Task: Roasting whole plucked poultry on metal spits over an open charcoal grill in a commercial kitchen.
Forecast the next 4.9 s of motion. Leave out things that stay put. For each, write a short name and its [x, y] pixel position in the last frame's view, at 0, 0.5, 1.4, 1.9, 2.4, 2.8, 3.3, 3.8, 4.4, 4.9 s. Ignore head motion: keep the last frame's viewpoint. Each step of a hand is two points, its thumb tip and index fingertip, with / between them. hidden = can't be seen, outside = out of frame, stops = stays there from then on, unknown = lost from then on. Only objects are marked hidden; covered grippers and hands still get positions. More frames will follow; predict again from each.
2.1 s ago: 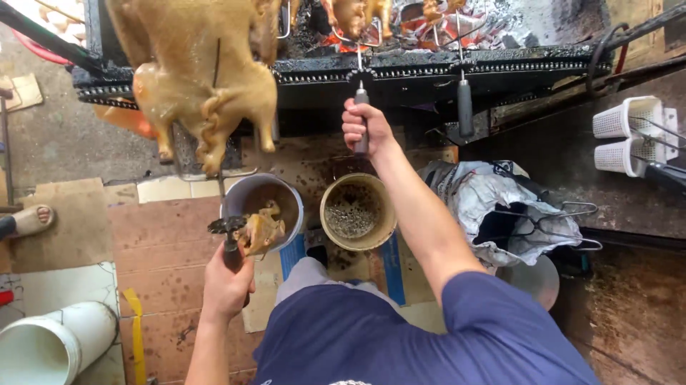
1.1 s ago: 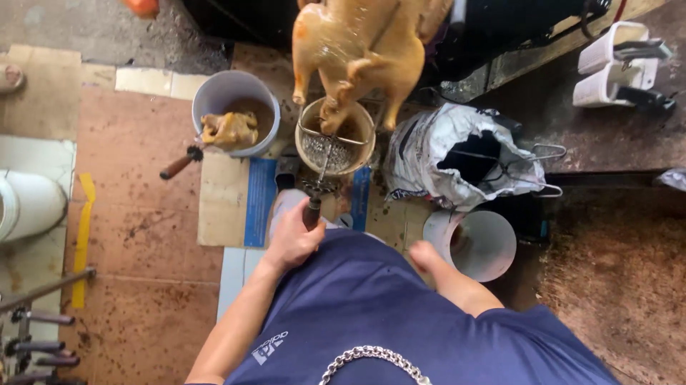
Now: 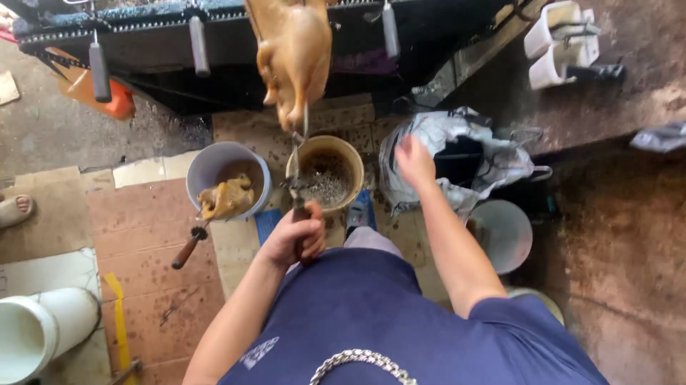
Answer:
wooden-handled spit with pale duck: [295, 59] [263, 37] [262, 33] [263, 38] [272, 38] [316, 48] [339, 55] [385, 81] [380, 19] [364, 16]
gray-handled spit with poultry: [390, 30] [373, 10] outside [460, 1] [472, 17] stops
left hand: [315, 227]/[313, 224] [319, 220]/[312, 221] [330, 208]/[322, 212] [332, 207]/[324, 210] [323, 207]/[316, 211] [340, 201]/[351, 193] [314, 198]/[318, 186] [250, 346]/[249, 344] [278, 333]/[282, 333] [277, 317]/[277, 319]
right hand: [398, 149]/[404, 145] [369, 38]/[376, 24] [435, 6]/[440, 7] [458, 35]/[471, 10] [425, 106]/[440, 91] [336, 236]/[329, 234] [337, 205]/[343, 200] [424, 213]/[427, 209] [374, 46]/[379, 45] [359, 24]/[360, 36]

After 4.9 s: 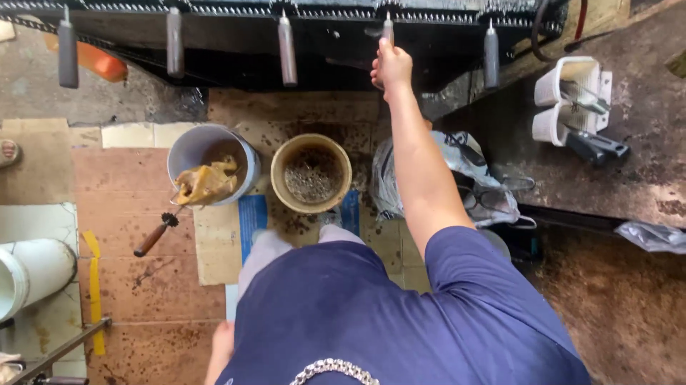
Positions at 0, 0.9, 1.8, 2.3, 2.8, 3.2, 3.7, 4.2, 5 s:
wooden-handled spit with pale duck: [388, 32] [403, 51] stops
left hand: [237, 316]/[237, 316] [278, 79]/[288, 87] [225, 226]/[226, 229] [254, 211]/[254, 211] [229, 212]/[233, 215] [262, 192]/[263, 192] [246, 200]/[247, 202] [253, 198]/[254, 199] [245, 234]/[245, 234]
right hand: [380, 42]/[379, 55] [374, 290]/[372, 295] [392, 246]/[389, 248] [381, 210]/[380, 211] [388, 233]/[388, 232] [378, 240]/[377, 239] [379, 245]/[377, 245] [378, 234]/[377, 235] [380, 210]/[379, 210]

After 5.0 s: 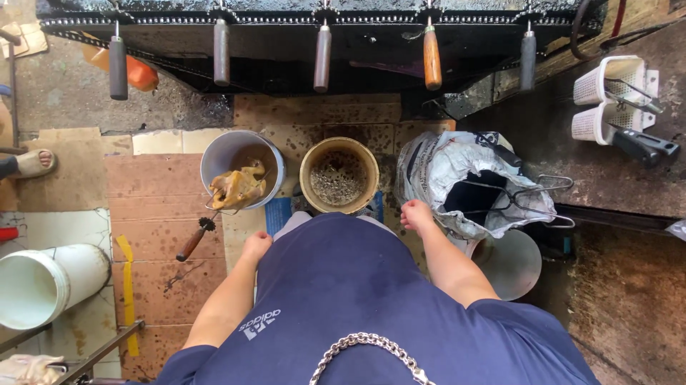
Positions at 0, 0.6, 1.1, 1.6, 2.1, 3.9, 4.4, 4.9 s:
wooden-handled spit with pale duck: [431, 53] [431, 53] [422, 36] [427, 51] [373, 157] [358, 131] [365, 133] [363, 138]
dark-handled kitchen knife: [635, 148] [635, 148] [635, 148] [635, 148] [635, 148] [605, 157] [458, 178] [440, 194]
left hand: [270, 237]/[269, 237] [268, 213]/[269, 215] [253, 307]/[253, 304] [262, 349]/[266, 357] [244, 244]/[247, 244] [361, 264]/[352, 263] stops
right hand: [403, 207]/[402, 208] [410, 144]/[413, 139] [410, 62]/[419, 52] [407, 85]/[414, 84] [338, 293]/[345, 291] [611, 184]/[616, 185] [475, 205]/[501, 216] [463, 208]/[486, 223]

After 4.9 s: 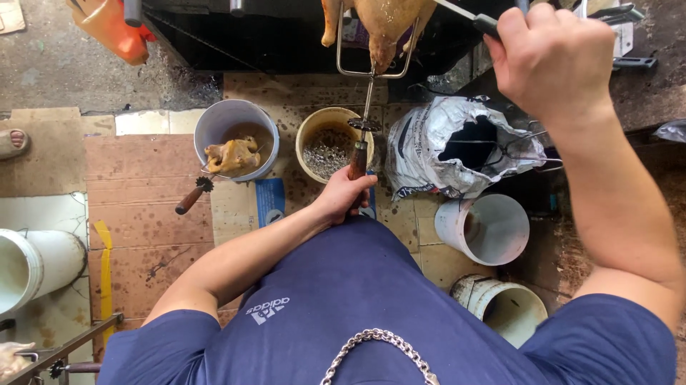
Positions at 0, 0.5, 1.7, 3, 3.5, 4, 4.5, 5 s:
wooden-handled spit with pale duck: [383, 32] [381, 28] [381, 20] [365, 20] [374, 22] [394, 26] [460, 7] [463, 14]
dark-handled kitchen knife: [472, 16] [394, 27] hidden [625, 62] [617, 80] stops
left hand: [375, 177]/[368, 179] [374, 179]/[368, 178] [369, 176]/[365, 177] [372, 177]/[370, 179] [381, 176]/[373, 166] [374, 176]/[375, 164] [334, 136]/[337, 138] [323, 103]/[324, 110]
right hand: [490, 40]/[514, 45] [456, 29]/[475, 27] [489, 22]/[514, 19] [635, 80]/[644, 79] [392, 169]/[385, 158] [385, 181]/[382, 174] [397, 168]/[406, 177] [385, 169]/[391, 178]

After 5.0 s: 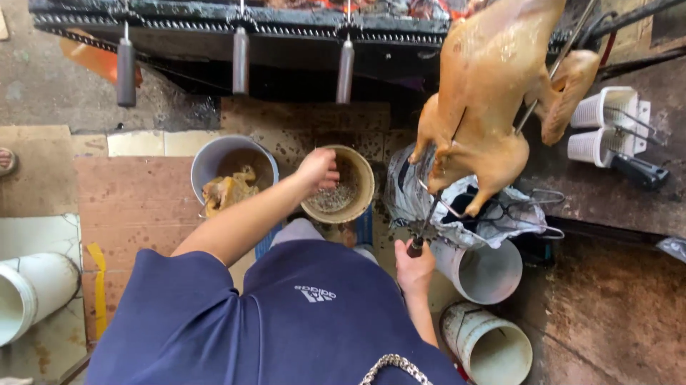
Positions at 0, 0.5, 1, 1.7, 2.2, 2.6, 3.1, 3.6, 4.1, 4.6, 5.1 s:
wooden-handled spit with pale duck: [493, 96] [489, 103] [492, 146] [385, 44] [347, 51] [359, 99] hidden hidden hidden hidden hidden
dark-handled spit with browned duck: [345, 66] [345, 66] [350, 73] [260, 20] [157, 49] [295, 107] [395, 172] [430, 166] [424, 124] [398, 113] [407, 123]
left hand: [334, 155]/[334, 157] [322, 113]/[325, 116] [344, 67]/[356, 81] [276, 118]/[270, 117] [209, 216]/[206, 213] [286, 244]/[281, 233] [367, 287]/[360, 274] [403, 287]/[400, 280] [410, 256]/[402, 252] [389, 253]/[385, 252] [392, 269]/[395, 269]
right hand: [399, 242]/[405, 252] [409, 244]/[416, 254] [419, 285]/[425, 290] [375, 202]/[385, 210] [344, 58]/[342, 64] [354, 122]/[353, 119] [450, 311]/[453, 310] [399, 286]/[392, 277] [380, 287]/[377, 268] [398, 284]/[396, 272] [401, 269]/[398, 256]

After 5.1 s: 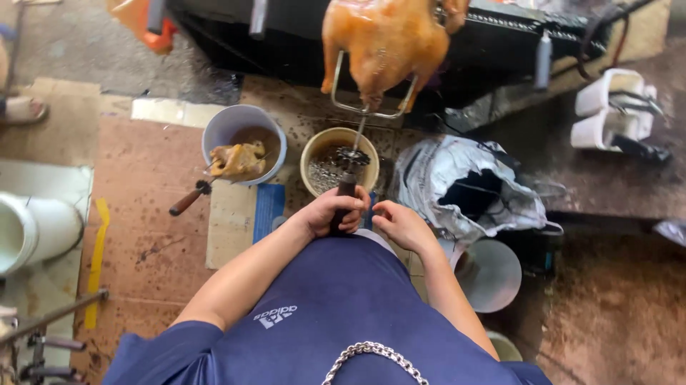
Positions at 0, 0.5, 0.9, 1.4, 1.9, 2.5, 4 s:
dark-handled spit with browned duck: [384, 48] [389, 48] [387, 44] [410, 52] [441, 67] [489, 19] [451, 36]
left hand: [359, 204]/[364, 206] [361, 200]/[367, 202] [365, 200]/[382, 187] [389, 192]/[393, 172] [275, 235]/[268, 234] [272, 283]/[273, 282] [273, 272]/[271, 270]
right hand: [374, 220]/[374, 211] [370, 217]/[369, 207] [368, 219]/[368, 215] [367, 208]/[365, 186] [434, 194]/[439, 195] [449, 88]/[455, 93] [441, 64]/[449, 59]

